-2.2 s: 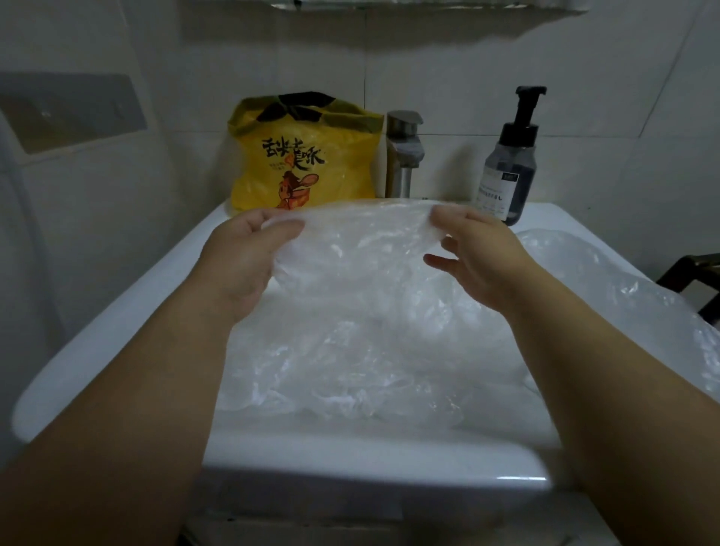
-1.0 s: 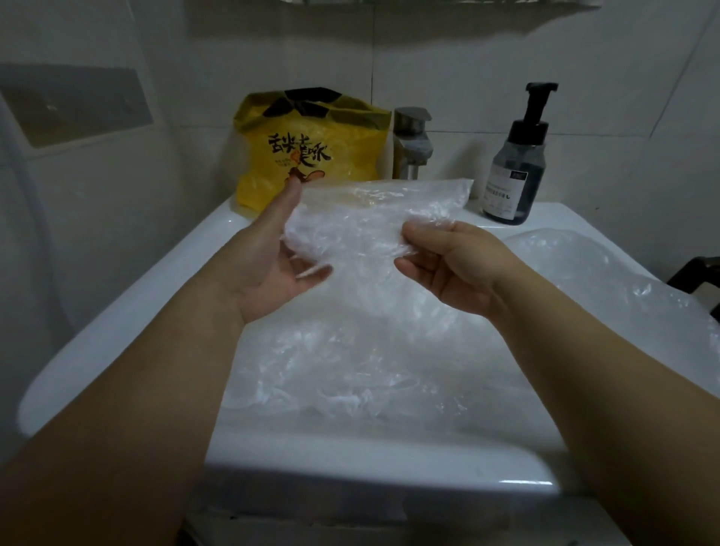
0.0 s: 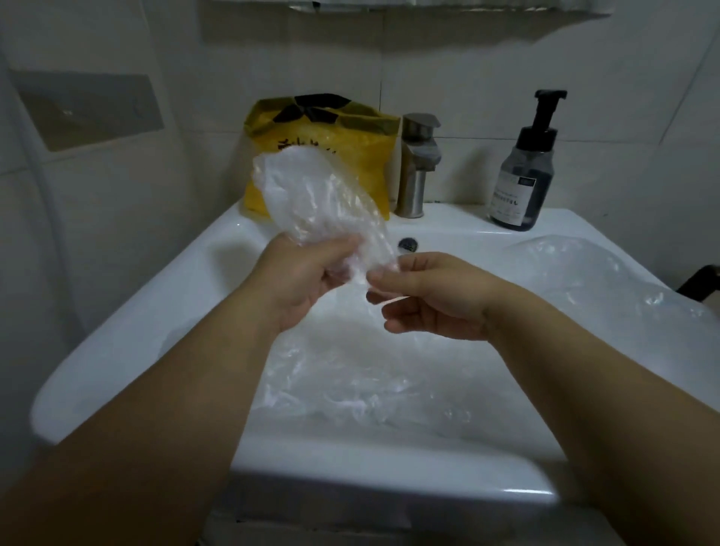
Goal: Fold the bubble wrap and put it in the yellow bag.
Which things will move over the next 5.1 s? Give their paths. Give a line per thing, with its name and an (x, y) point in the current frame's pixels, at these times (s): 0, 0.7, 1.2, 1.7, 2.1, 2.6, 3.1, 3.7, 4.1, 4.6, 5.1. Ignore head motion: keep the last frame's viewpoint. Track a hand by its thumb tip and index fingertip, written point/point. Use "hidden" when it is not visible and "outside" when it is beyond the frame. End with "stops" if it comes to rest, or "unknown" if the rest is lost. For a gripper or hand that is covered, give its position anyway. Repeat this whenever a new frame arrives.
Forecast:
clear plastic wrap piece: (321, 208) (311, 220) (322, 232) (309, 254) (322, 272) (328, 251) (356, 266) (367, 279) (371, 244) (372, 248) (378, 256)
left hand: (359, 239)/(361, 228) (324, 199)/(341, 198) (333, 190)/(352, 209) (285, 215)/(297, 215) (290, 232)/(300, 233) (319, 233)/(338, 238) (358, 284)/(377, 241) (368, 262)/(372, 258) (346, 242)/(356, 234) (353, 249)/(367, 235) (353, 256)/(371, 245)
right hand: (361, 277)/(356, 281) (360, 289)/(377, 309) (366, 287)/(373, 306) (368, 268)/(351, 283) (356, 298)/(345, 209) (339, 266)/(337, 281) (360, 260)/(387, 283) (367, 258)/(394, 220) (379, 248)/(368, 238) (397, 264)/(388, 242) (421, 215)/(396, 243)

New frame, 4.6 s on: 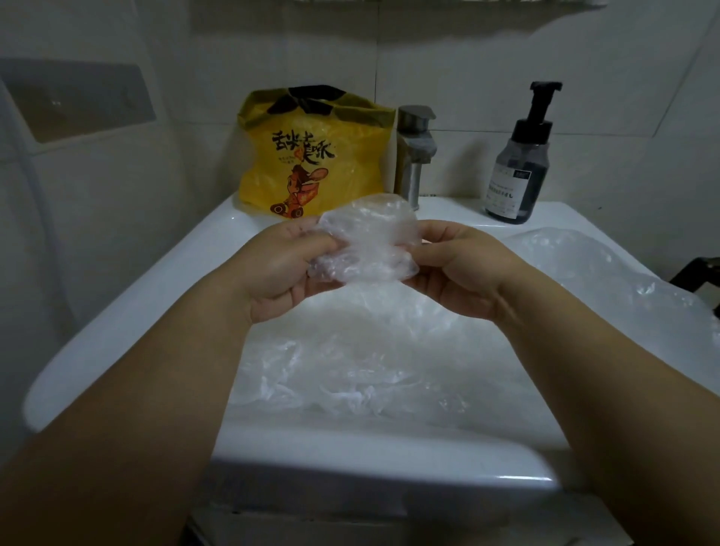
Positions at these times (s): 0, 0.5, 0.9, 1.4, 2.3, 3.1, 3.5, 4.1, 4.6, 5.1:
clear plastic wrap piece: (367, 240) (373, 248) (369, 256) (344, 220) (374, 218) (367, 231) (365, 233) (313, 219) (332, 236) (370, 232)
left hand: (348, 241)/(362, 227) (348, 248)/(366, 237) (354, 263)/(349, 237) (407, 241)/(413, 254) (333, 195)/(326, 196) (360, 235)/(355, 209) (357, 232)/(351, 225) (397, 233)/(407, 255) (291, 171)/(348, 199) (351, 227)/(347, 223)
right hand: (392, 256)/(383, 234) (416, 206)/(391, 235) (380, 266)/(389, 232) (363, 270)/(355, 268) (393, 225)/(394, 210) (389, 244)/(399, 201) (391, 233)/(393, 239) (358, 259)/(341, 258) (359, 247)/(354, 262) (397, 228)/(385, 233)

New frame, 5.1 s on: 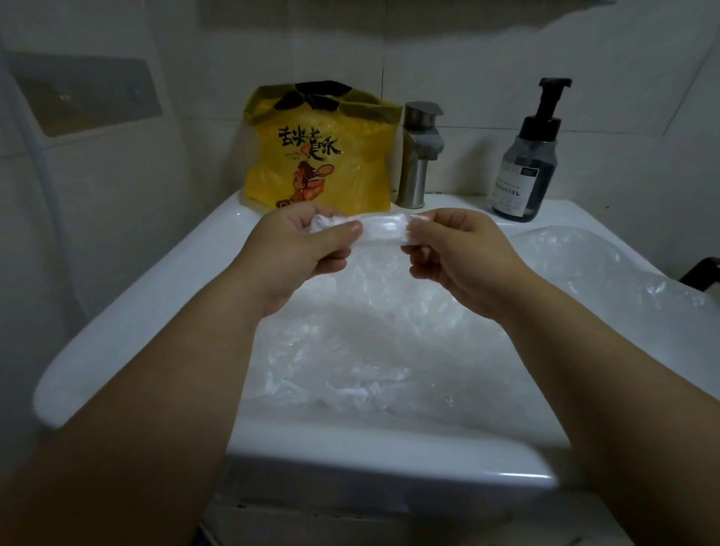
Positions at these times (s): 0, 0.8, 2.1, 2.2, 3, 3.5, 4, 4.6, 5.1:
clear plastic wrap piece: (377, 229) (380, 238) (333, 245) (334, 251) (349, 51) (329, 90) stops
clear plastic wrap piece with loop: (362, 360) (362, 360) (362, 360) (362, 360) hidden hidden (358, 357) (376, 265) (319, 294)
left hand: (358, 223)/(353, 219) (343, 238)/(355, 232) (302, 175)/(312, 206) (286, 174)/(308, 207) (261, 80)/(277, 99) (269, 117)/(272, 120) (356, 347)/(337, 299) (343, 245)/(327, 246) (354, 247)/(334, 213)
right hand: (404, 225)/(392, 230) (412, 234)/(400, 234) (344, 268)/(341, 283) (346, 273)/(345, 288) (387, 38)/(385, 37) (363, 53)/(370, 36) (371, 305)/(384, 276) (422, 227)/(411, 239) (393, 239)/(399, 210)

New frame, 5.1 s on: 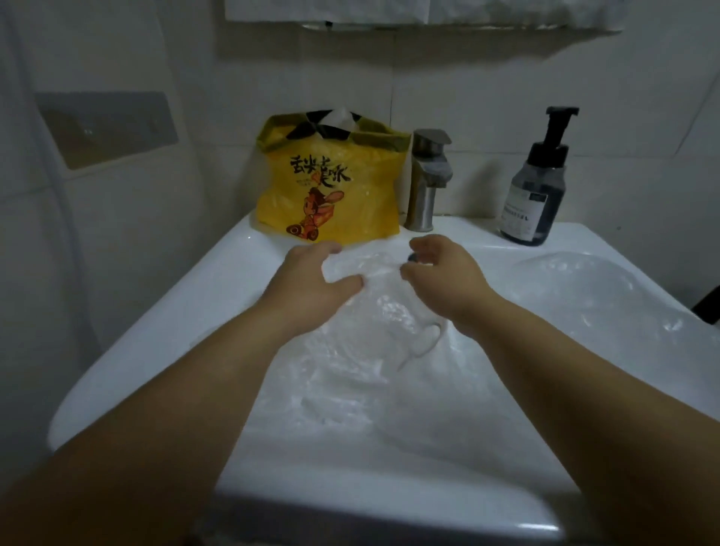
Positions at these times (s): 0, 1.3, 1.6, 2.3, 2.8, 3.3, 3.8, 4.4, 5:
clear plastic wrap piece with loop: (377, 313) (377, 313) (377, 313) (377, 313) (339, 327) (400, 277) (369, 261) (388, 276) (400, 257)
yellow printed bag: (331, 178) (326, 172) (323, 171) (321, 166) (330, 170) stops
left hand: (363, 273)/(343, 238) (299, 130)/(303, 91) (330, 173)/(252, 130) (331, 212)/(260, 162) (314, 277)/(299, 248) (383, 244)/(350, 262) (335, 236)/(338, 239) (364, 240)/(351, 242) (360, 271)/(337, 279)
right hand: (402, 265)/(407, 235) (354, 148)/(362, 143) (350, 134)/(349, 139) (344, 127)/(360, 83) (367, 311)/(373, 309) (430, 243)/(401, 245) (420, 245)/(433, 270) (418, 237)/(407, 264) (395, 248)/(426, 216)

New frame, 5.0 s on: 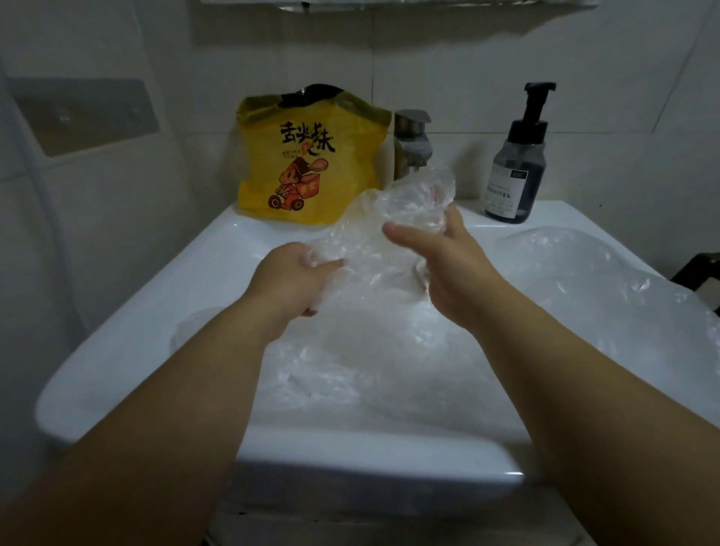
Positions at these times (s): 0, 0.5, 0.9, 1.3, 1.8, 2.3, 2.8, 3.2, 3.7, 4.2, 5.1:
clear plastic wrap piece with loop: (380, 234) (375, 261) (353, 253) (380, 251) (362, 251) (365, 245) (354, 246) (368, 264) (386, 260) (374, 228) (376, 238)
left hand: (344, 252)/(322, 261) (350, 236)/(359, 246) (286, 193)/(320, 204) (347, 258)/(348, 256) (318, 226)/(324, 237) (299, 208)/(317, 230) (279, 210)/(284, 202) (317, 250)/(305, 244) (306, 226)/(269, 209) (370, 291)/(366, 272) (381, 316)/(375, 317)
right hand: (374, 224)/(407, 195) (381, 223)/(396, 203) (396, 236)/(393, 236) (433, 206)/(433, 226) (411, 217)/(412, 223) (417, 215)/(409, 219) (417, 223)/(414, 192) (428, 244)/(417, 227) (426, 211)/(428, 220) (393, 205)/(354, 245) (350, 251)/(328, 272)

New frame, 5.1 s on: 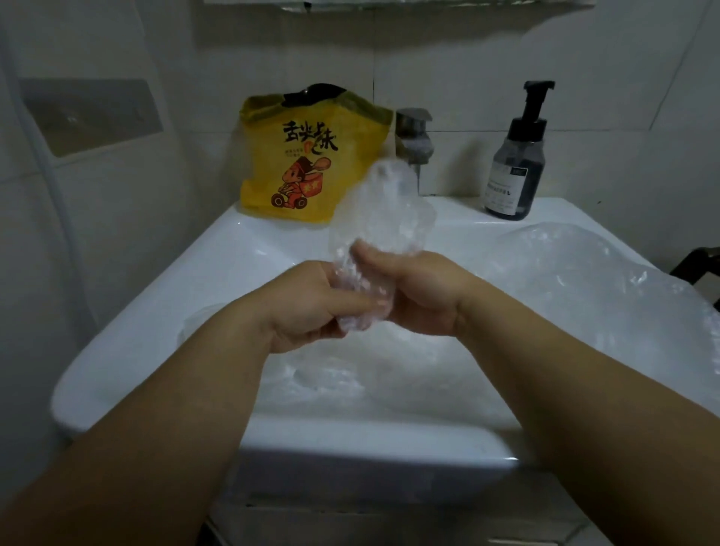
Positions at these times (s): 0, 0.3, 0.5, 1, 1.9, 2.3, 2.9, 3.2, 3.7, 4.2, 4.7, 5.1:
clear plastic wrap piece with loop: (380, 234) (397, 264) (375, 267) (335, 271) (323, 247) (367, 270) (373, 305) (349, 258) (370, 249) (374, 266) (361, 264) (359, 269)
left hand: (385, 310)/(380, 312) (397, 341)/(391, 335) (389, 278)/(388, 277) (334, 224)/(345, 233) (330, 271)/(329, 254) (357, 301)/(376, 269) (381, 260)/(381, 276) (324, 224)/(339, 230) (342, 259)/(352, 242) (337, 261)/(354, 247) (349, 261)/(343, 242) (350, 275)/(349, 245)
right hand: (355, 247)/(333, 268) (416, 200)/(386, 207) (384, 205)/(356, 231) (339, 310)/(336, 315) (322, 282)/(316, 282) (359, 237)/(380, 233) (343, 289)/(370, 238) (350, 262)/(342, 264) (388, 256)/(372, 235) (390, 221)/(378, 246) (367, 242)/(356, 242) (371, 290)/(367, 247)

